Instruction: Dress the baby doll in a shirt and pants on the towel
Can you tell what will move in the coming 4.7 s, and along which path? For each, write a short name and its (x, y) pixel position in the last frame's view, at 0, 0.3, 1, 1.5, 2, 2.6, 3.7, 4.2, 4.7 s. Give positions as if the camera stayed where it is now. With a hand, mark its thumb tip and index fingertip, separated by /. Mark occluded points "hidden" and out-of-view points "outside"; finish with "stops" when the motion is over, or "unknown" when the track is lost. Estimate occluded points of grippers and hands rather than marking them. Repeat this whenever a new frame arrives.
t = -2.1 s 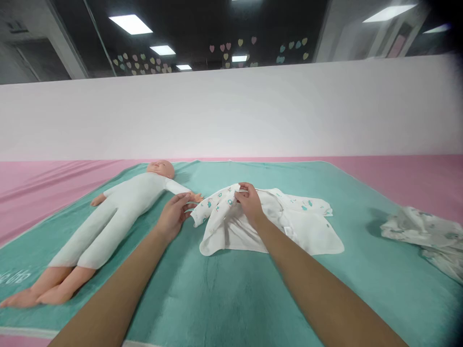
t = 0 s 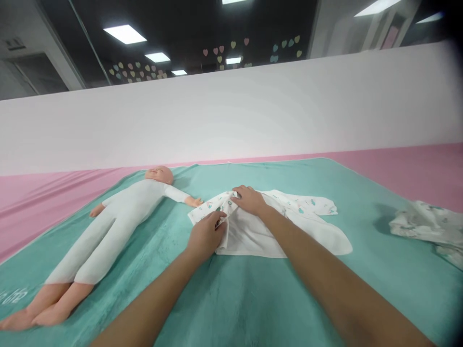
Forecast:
left hand: (223, 222)/(226, 217) (222, 222)/(226, 217) (223, 225)/(226, 217) (219, 224)/(225, 216) (264, 258)/(271, 246) (255, 254)/(261, 255) (252, 257)/(255, 261) stops
right hand: (233, 197)/(233, 191) (242, 190)/(238, 190) (255, 199)/(255, 193) (256, 198)/(252, 193) (253, 205)/(256, 195) (248, 213)/(251, 202) (254, 233)/(252, 224) (251, 211)/(260, 201) (251, 205)/(258, 193)

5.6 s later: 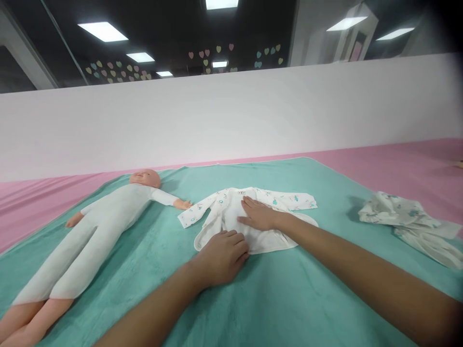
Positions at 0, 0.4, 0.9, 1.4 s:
left hand: (247, 254)/(242, 259) (244, 250)/(241, 256) (251, 260)/(260, 238) (244, 252)/(249, 251)
right hand: (238, 218)/(242, 201) (276, 255)/(264, 229) (308, 237)/(300, 243) (315, 239)/(305, 248)

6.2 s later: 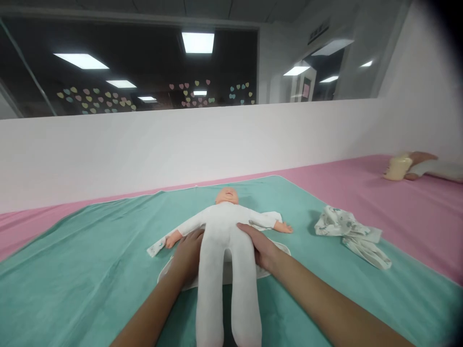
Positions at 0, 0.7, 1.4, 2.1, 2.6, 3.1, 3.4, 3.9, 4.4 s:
baby doll with white cloth body: (227, 226) (240, 223) (249, 217) (250, 220) (234, 228) (227, 236) (228, 236) (223, 240) (225, 239)
white patterned baby shirt: (194, 265) (201, 255) (204, 252) (207, 252) (199, 243) (196, 246) (196, 245) (203, 266) (208, 252)
left hand: (210, 247)/(212, 239) (181, 227)/(183, 232) (173, 228)/(177, 221) (180, 227)/(180, 216) (207, 236)/(207, 218) (205, 230)/(204, 222) (205, 227)/(204, 237) (210, 229)/(215, 231) (179, 233)/(177, 243)
right hand: (240, 224)/(236, 226) (254, 221)/(251, 222) (263, 215)/(258, 215) (261, 217)/(257, 216) (247, 226)/(244, 222) (241, 231)/(236, 229) (240, 232)/(237, 227) (234, 238)/(230, 235) (239, 239)/(242, 229)

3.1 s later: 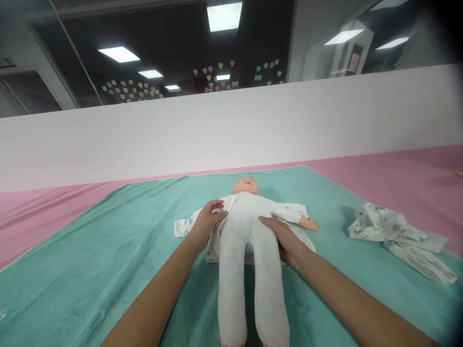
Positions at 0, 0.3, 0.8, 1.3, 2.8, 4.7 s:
baby doll with white cloth body: (247, 220) (248, 220) (243, 223) (245, 223) (244, 224) (237, 218)
white patterned baby shirt: (218, 224) (219, 223) (227, 241) (228, 232) (228, 231) (283, 243)
left hand: (226, 211)/(224, 204) (226, 208)/(224, 218) (232, 210)/(236, 213) (201, 212)/(199, 220) (199, 206)/(197, 213) (268, 210)/(274, 204)
right hand: (262, 217)/(256, 214) (262, 217)/(257, 213) (255, 222)/(250, 219) (259, 223)/(262, 215) (259, 223)/(264, 215) (264, 230)/(259, 217)

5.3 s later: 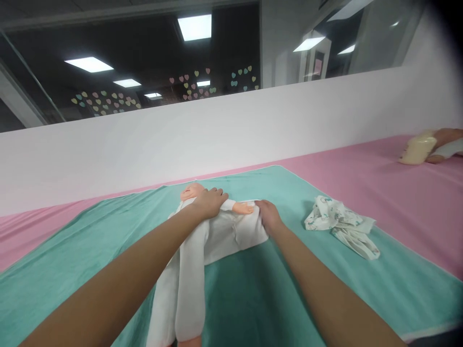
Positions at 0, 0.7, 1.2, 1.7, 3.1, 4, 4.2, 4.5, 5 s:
baby doll with white cloth body: (190, 224) (184, 222) (197, 225) (194, 228) (200, 229) stops
white patterned baby shirt: (228, 233) (228, 228) (235, 235) (216, 222) (201, 223) (206, 228) stops
left hand: (216, 205)/(222, 204) (211, 205)/(217, 203) (241, 215)/(239, 205) (227, 192)/(226, 190) (174, 231)/(176, 227) (172, 232)/(172, 229) (159, 238)/(154, 228) (156, 239)/(156, 232) (152, 241)/(154, 231)
right hand: (255, 202)/(256, 207) (265, 190)/(252, 194) (249, 195)/(246, 199) (219, 237)/(213, 230) (199, 261)/(194, 249) (231, 212)/(229, 206) (243, 216)/(250, 203) (245, 215)/(243, 207) (244, 213)/(236, 206)

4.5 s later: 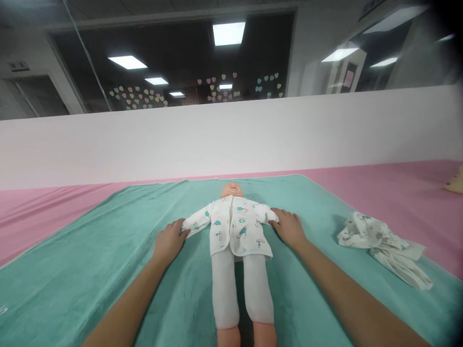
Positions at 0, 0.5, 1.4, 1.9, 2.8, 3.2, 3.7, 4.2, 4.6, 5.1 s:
baby doll with white cloth body: (236, 227) (236, 227) (236, 227) (236, 227) (236, 227) (236, 227) (239, 217) (247, 210) stops
white patterned baby shirt: (236, 226) (237, 225) (234, 222) (233, 222) (235, 222) (235, 225) (238, 216) (246, 209) stops
white patterned baby pants: (381, 244) (381, 244) (381, 244) (381, 244) (381, 244) (381, 244) (381, 244) (381, 244) (381, 244) (368, 247)
left hand: (187, 228)/(186, 221) (184, 229)/(184, 221) (184, 231)/(184, 223) (184, 232)/(185, 223) (184, 231)/(186, 223) (207, 234)/(210, 234) (233, 239)/(219, 214) (237, 224)/(229, 209) (233, 227)/(228, 215) (235, 241)/(239, 225)
right hand: (274, 218)/(271, 210) (276, 216)/(266, 208) (250, 237)/(243, 219) (255, 243)/(236, 228) (242, 262)/(229, 259) (261, 218)/(268, 234) (257, 220)/(257, 213) (269, 215)/(265, 208) (320, 236)/(302, 228) (347, 223)/(341, 228)

